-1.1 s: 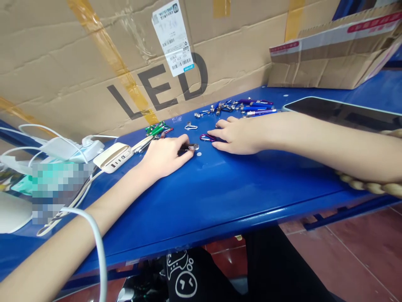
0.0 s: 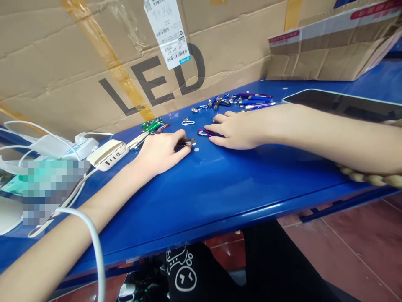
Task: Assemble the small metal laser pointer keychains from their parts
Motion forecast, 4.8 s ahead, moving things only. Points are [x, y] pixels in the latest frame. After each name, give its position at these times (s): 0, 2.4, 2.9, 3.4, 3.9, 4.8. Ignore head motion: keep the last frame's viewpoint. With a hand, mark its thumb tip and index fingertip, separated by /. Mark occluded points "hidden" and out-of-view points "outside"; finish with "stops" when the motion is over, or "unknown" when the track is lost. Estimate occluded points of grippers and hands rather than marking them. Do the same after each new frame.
black laser pointer body with silver end: [187, 143] [185, 142] [187, 143] [185, 145] [171, 136] [173, 139]
left hand: [190, 144]/[183, 144] [190, 144]/[184, 143] [190, 144]/[183, 143] [188, 146]/[184, 146] [172, 134]/[173, 147] [170, 139]/[174, 141]
right hand: [206, 141]/[202, 127] [228, 110]/[210, 135] [201, 142]/[200, 131] [207, 126]/[207, 129] [195, 137]/[195, 136] [205, 129]/[204, 129]

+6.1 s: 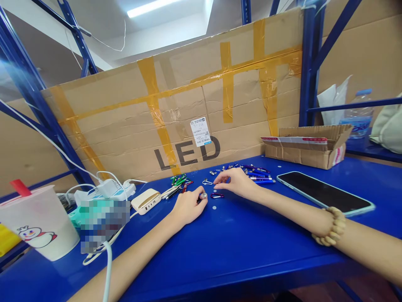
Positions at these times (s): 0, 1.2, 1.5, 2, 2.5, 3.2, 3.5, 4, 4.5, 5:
small silver end cap: hidden hidden hidden hidden hidden hidden [229, 177] [209, 185] [207, 188] [207, 188]
right hand: [215, 188]/[215, 187] [212, 183]/[204, 181] [231, 168]/[227, 164] [234, 180]/[232, 178] [232, 179]/[231, 174] [237, 177]/[232, 175] [232, 181]/[228, 177] [213, 188]/[209, 185] [208, 192]/[205, 188] [208, 192]/[205, 186]

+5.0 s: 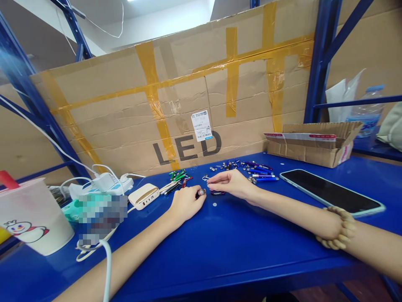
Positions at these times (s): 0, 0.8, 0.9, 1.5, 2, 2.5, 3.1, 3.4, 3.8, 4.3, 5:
small silver end cap: [208, 184] [206, 190] [206, 190] [206, 192] [206, 193] [207, 195] [207, 195] [207, 196] [208, 197] [210, 200] hidden
right hand: [209, 188]/[206, 182] [208, 193]/[205, 189] [208, 192]/[205, 189] [208, 194]/[206, 192] [208, 194]/[205, 194] [208, 198]/[205, 194] [209, 198]/[206, 194] [210, 199]/[206, 196] [213, 201]/[208, 199] [213, 203]/[209, 199] [214, 199]/[208, 198]

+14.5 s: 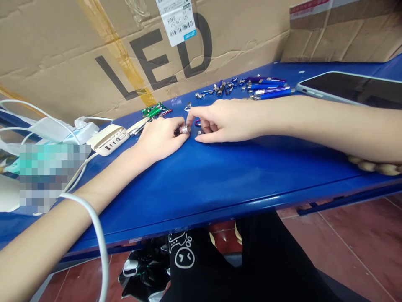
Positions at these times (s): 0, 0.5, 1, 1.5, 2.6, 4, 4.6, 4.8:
right hand: [200, 140]/[191, 128] [200, 139]/[191, 128] [199, 141]/[189, 128] [208, 135]/[193, 125] [199, 141]/[189, 128] [198, 142]/[188, 126] [200, 144]/[191, 129] [200, 143]/[201, 136]

